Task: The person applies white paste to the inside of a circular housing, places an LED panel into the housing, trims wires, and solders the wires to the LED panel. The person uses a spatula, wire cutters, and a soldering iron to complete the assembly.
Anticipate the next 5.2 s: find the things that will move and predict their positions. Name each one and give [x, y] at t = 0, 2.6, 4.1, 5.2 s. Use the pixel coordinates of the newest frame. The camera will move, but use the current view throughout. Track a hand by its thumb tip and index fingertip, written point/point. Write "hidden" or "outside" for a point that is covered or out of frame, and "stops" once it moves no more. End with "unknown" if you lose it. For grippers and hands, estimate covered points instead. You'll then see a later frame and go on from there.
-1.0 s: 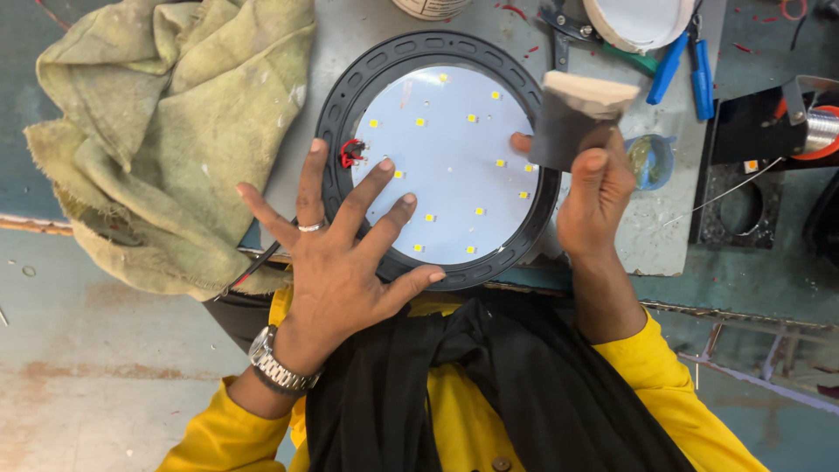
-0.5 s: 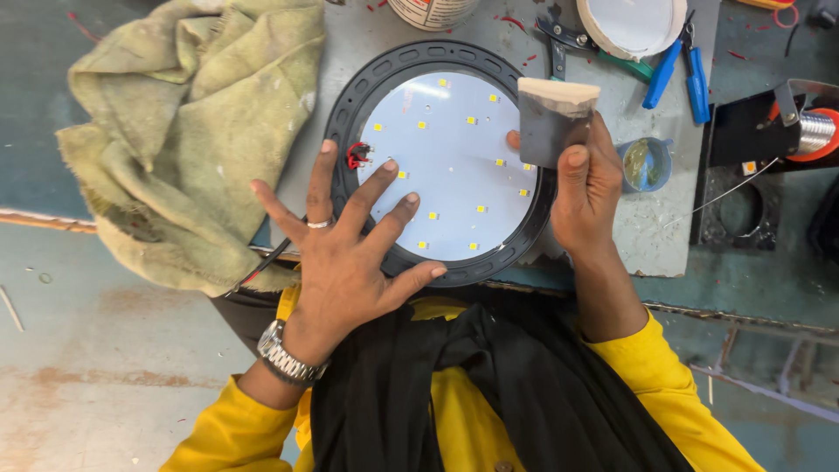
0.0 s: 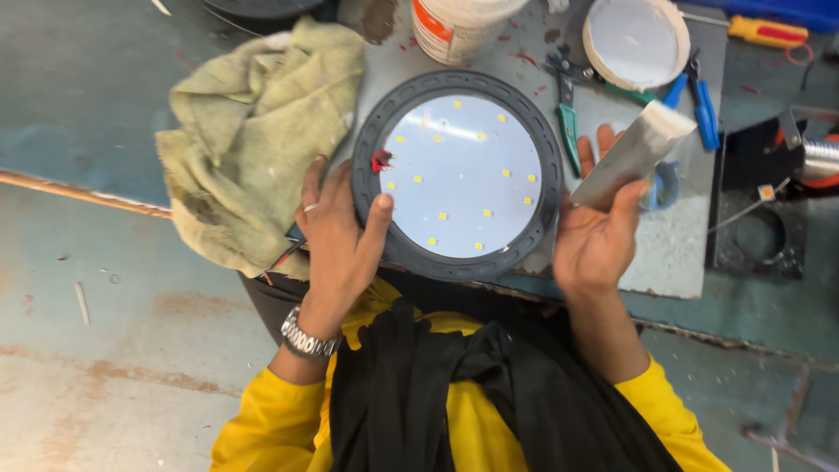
flat metal spatula: [633, 157] outside [771, 197] [697, 181]
left hand: [385, 196]/[360, 165] outside [500, 56]/[502, 34] unknown
right hand: [650, 190]/[631, 139] outside [754, 220]/[758, 186] [701, 204]/[711, 174]

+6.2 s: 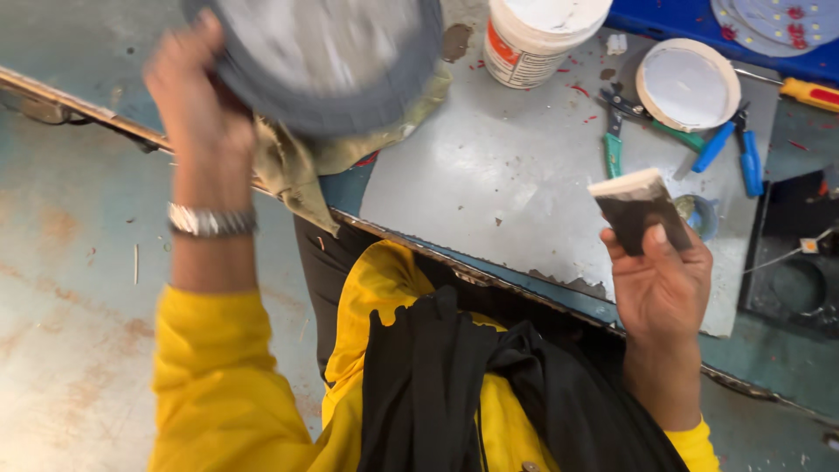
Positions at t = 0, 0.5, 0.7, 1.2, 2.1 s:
flat metal spatula: [640, 212] [776, 206] hidden hidden [727, 137]
round dark housing with bare metal interior: [321, 46] [398, 156] [403, 167] [436, 177] [497, 192]
left hand: [216, 45]/[209, 80] [307, 172]/[298, 192] [319, 196]/[313, 213] [367, 266]/[375, 256] [478, 132]/[472, 105]
right hand: [658, 233]/[648, 207] [788, 228]/[811, 203] [792, 174]/[813, 163] [754, 151]/[771, 124] [586, 187]/[595, 135]

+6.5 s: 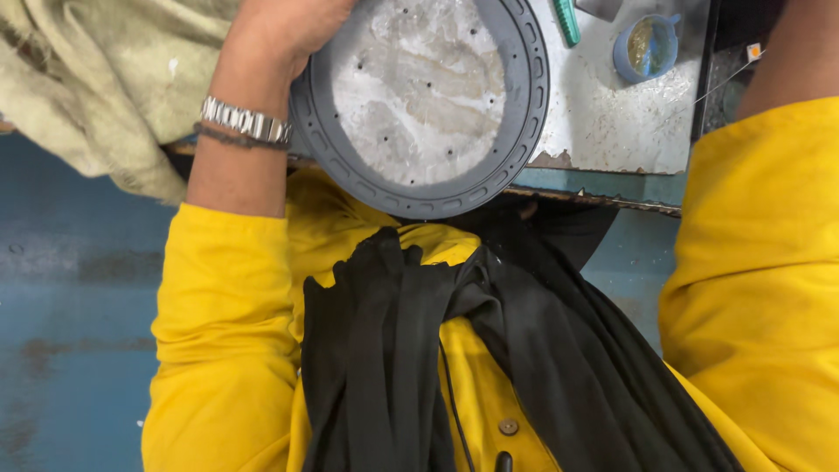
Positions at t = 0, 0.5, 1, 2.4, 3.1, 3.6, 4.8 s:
round dark housing with bare metal interior: hidden hidden [422, 85] [432, 101] stops

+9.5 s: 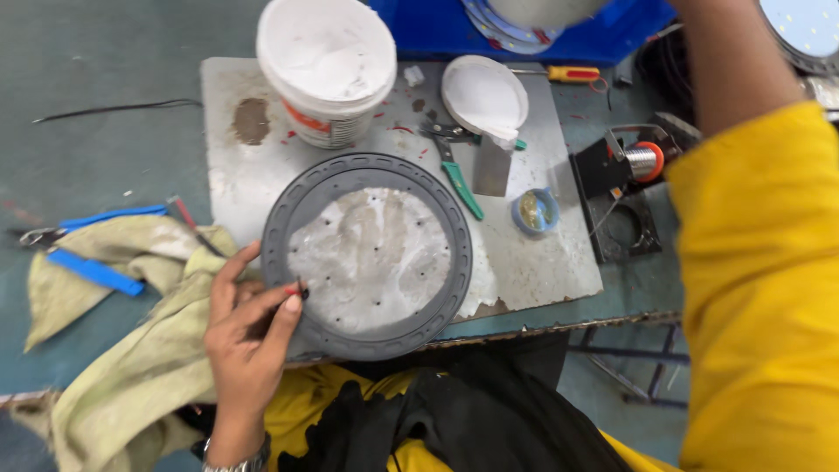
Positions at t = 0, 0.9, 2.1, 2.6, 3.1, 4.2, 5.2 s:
round dark housing with bare metal interior: [367, 256] [395, 237] [394, 217] stops
round white LED panel: hidden [423, 159] [565, 113] [511, 119] [462, 128] [452, 142] [461, 185]
left hand: [296, 301]/[292, 283] [355, 289]/[330, 247] unknown
right hand: [597, 6]/outside [501, 182]/[490, 171] [580, 80]/[541, 82] [535, 89]/[513, 92] [500, 117]/[470, 105] [495, 129]/[466, 115] [497, 162]/[474, 145]

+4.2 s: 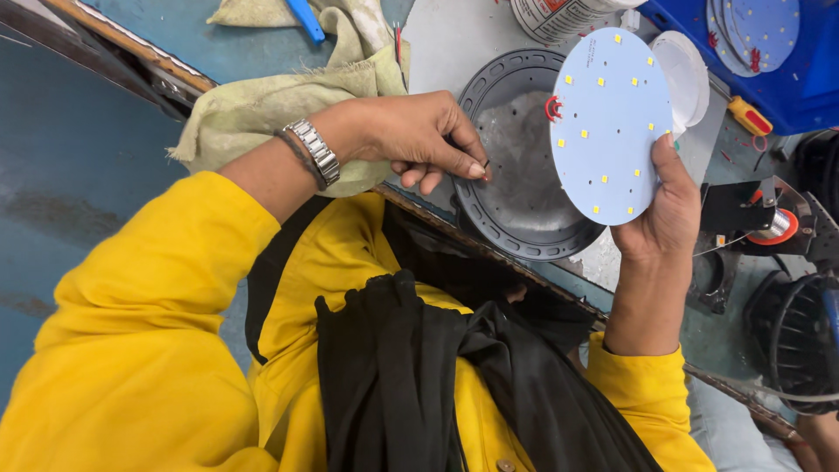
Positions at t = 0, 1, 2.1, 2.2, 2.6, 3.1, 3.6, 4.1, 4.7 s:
round white LED panel: [611, 126] [591, 170] [567, 163] [567, 157] [563, 152] [552, 140] [539, 149] [533, 149] [535, 163]
left hand: [477, 171]/[481, 180] [493, 172]/[493, 174] [447, 145]/[461, 121] [445, 144]/[457, 126] [476, 149]/[481, 132] [315, 89]/[330, 108] [399, 172]/[413, 142] [453, 184]/[460, 160] [447, 170]/[441, 162]
right hand: [667, 136]/[641, 109] [649, 168]/[628, 142] [606, 170]/[613, 126] [604, 168]/[612, 119] [605, 144]/[613, 111] [594, 153]/[616, 100] [554, 199]/[589, 145] [520, 210]/[515, 159] [508, 228]/[519, 174]

